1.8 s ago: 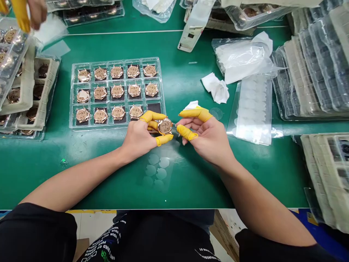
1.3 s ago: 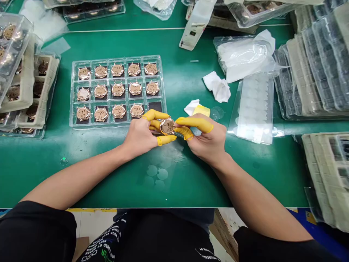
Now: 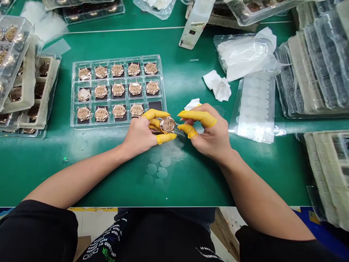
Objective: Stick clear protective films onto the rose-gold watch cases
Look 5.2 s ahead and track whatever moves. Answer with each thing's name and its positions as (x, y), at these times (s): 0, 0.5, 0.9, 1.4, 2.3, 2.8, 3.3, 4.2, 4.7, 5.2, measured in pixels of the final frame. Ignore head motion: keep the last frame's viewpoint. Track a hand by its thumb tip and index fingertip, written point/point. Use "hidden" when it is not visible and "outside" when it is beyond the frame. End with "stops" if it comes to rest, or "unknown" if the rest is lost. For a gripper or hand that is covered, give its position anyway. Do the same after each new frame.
rose-gold watch case: (167, 125) (169, 129) (169, 132) (171, 135) (171, 134) (171, 135) (169, 128) (168, 133) stops
left hand: (176, 139)/(169, 117) (176, 144)/(174, 122) (176, 149)/(175, 127) (176, 152)/(177, 131) (175, 149)/(177, 127) (176, 150)/(176, 129) (176, 142)/(171, 121) (174, 140)/(170, 123) (172, 138)/(169, 125) (173, 139)/(168, 127)
right hand: (181, 125)/(178, 117) (179, 132)/(171, 131) (181, 135)/(168, 136) (182, 139)/(167, 142) (189, 134)/(170, 136) (184, 133)/(172, 137) (174, 128)/(180, 115) (170, 132)/(179, 121) (165, 133)/(184, 120) (164, 134)/(176, 135)

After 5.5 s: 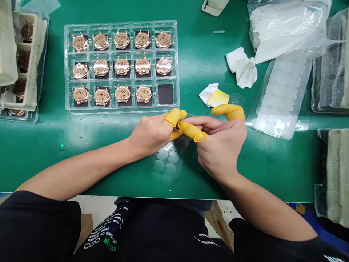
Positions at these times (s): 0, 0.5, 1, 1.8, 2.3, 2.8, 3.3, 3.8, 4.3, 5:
rose-gold watch case: (177, 127) hidden hidden (178, 124) (174, 128) (183, 119) (188, 117) (189, 116) (191, 116) (183, 115)
clear sheet of round protective films: (167, 157) (168, 158) (168, 157) (169, 155) (179, 155) (183, 156) (184, 154) (190, 153) (191, 155) (183, 155)
left hand: (183, 130)/(180, 114) (185, 132)/(178, 118) (183, 133)/(181, 118) (180, 128)/(179, 113) (181, 131)/(179, 116) (183, 131)/(186, 108) (191, 117)/(186, 114) (189, 110)/(187, 114) (188, 117)/(188, 114) (186, 134)/(185, 105)
right hand: (176, 123)/(196, 122) (177, 124)/(205, 120) (175, 126)/(205, 118) (184, 121)/(204, 106) (175, 124)/(189, 101) (185, 121)/(190, 109) (185, 124)/(188, 115) (191, 119)/(190, 114) (197, 120)/(193, 115) (189, 117)/(185, 116)

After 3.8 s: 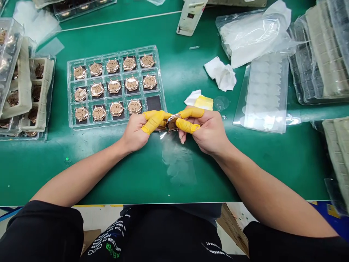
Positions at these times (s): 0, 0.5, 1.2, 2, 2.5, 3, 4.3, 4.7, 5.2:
rose-gold watch case: (172, 123) (173, 123) (169, 123) (168, 120) (170, 123) (167, 126) stops
clear sheet of round protective films: (178, 156) (178, 158) (174, 159) (173, 154) (172, 154) (171, 158) stops
small white wiping cloth: (193, 98) (193, 98) (193, 98) (193, 98) (193, 98) (174, 125) (174, 128) (176, 127) (177, 126)
small yellow and white pad: (204, 103) (204, 103) (204, 103) (208, 106) (221, 97) (224, 96) stops
left hand: (167, 119)/(173, 121) (169, 125)/(173, 121) (175, 139)/(171, 113) (173, 135)/(169, 113) (172, 136)/(172, 115) (170, 137)/(172, 119) (168, 137)/(172, 120) stops
right hand: (171, 127)/(174, 121) (175, 127)/(176, 122) (168, 125)/(170, 123) (207, 111)/(210, 103) (200, 98)/(205, 89) (169, 120)/(172, 123) (167, 122)/(177, 125) (167, 121)/(175, 124) (172, 118)/(176, 123)

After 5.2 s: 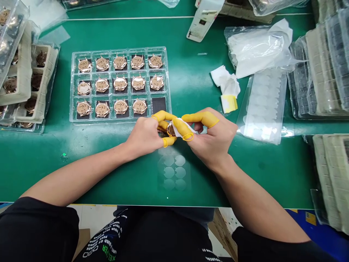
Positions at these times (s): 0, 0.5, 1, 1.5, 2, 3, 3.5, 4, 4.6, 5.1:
rose-gold watch case: (171, 130) (172, 130) (173, 122) (171, 123) (184, 110) (166, 106) (158, 104) stops
rose-gold watch case: (140, 107) (140, 107) (140, 107) (140, 107) (140, 107) (137, 108) (180, 131) (176, 131) (177, 124) (174, 126)
clear sheet of round protective films: (174, 161) (174, 161) (174, 159) (174, 160) (173, 161) (172, 177) (180, 166) (177, 165) (176, 164) (176, 162)
small white wiping cloth: (184, 129) (180, 132) (182, 128) (185, 124) (197, 107) (201, 106) (201, 106) (201, 106) (201, 106) (205, 111)
left hand: (171, 139)/(176, 122) (171, 140)/(176, 123) (176, 138)/(175, 115) (175, 138)/(174, 117) (179, 140)/(178, 118) (180, 156)/(180, 148) (181, 147)/(180, 117) (173, 141)/(178, 124) (177, 140)/(176, 112) (176, 140)/(176, 118)
right hand: (178, 120)/(182, 125) (175, 124)/(181, 129) (175, 123)/(180, 121) (179, 115)/(182, 115) (182, 112)/(186, 103) (144, 108)/(141, 102) (179, 139)/(184, 113) (183, 126)/(181, 114) (174, 125)/(176, 117) (183, 113)/(189, 104)

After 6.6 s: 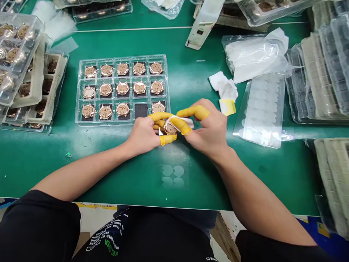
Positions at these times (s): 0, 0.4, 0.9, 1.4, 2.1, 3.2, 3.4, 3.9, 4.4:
clear sheet of round protective films: (173, 162) (177, 160) (176, 159) (180, 160) (179, 161) (179, 161) (178, 161) (175, 160) (173, 164)
small white wiping cloth: (183, 122) (195, 112) stops
right hand: (171, 126)/(175, 125) (190, 114)/(195, 103) (187, 130)/(189, 124) (193, 125)/(193, 125) (176, 130)/(179, 128) (174, 128)/(177, 127) (186, 121)/(188, 120) (167, 134)/(175, 124) (181, 118)/(179, 133)

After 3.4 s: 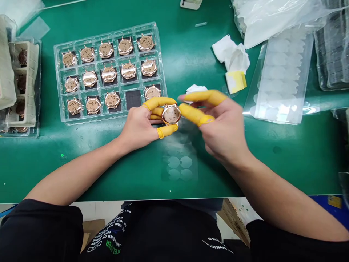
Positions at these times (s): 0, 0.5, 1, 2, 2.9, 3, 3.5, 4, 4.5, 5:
rose-gold watch case: (171, 115) (171, 113) (172, 116) hidden (130, 100) stops
rose-gold watch case: (112, 100) (112, 100) (112, 100) (109, 104) (171, 114) (170, 115) (166, 109) stops
clear sheet of round protective films: (179, 151) (175, 151) (173, 156) (167, 164) (168, 153) stops
small white wiping cloth: (196, 90) (196, 90) (196, 90) (196, 90) (196, 90) (196, 90) (192, 96) outside outside (199, 68)
left hand: (176, 131)/(175, 105) (178, 130)/(174, 104) (175, 133)/(177, 106) (167, 131)/(175, 132) (176, 131)/(174, 106) (174, 130)/(173, 106) (172, 125)/(171, 101) stops
right hand: (184, 104)/(187, 103) (163, 123)/(172, 110) (178, 102)/(178, 120) (122, 96)/(117, 94) (165, 120)/(172, 98) (165, 119)/(172, 99) (187, 94)/(189, 90) outside outside (194, 55)/(205, 45)

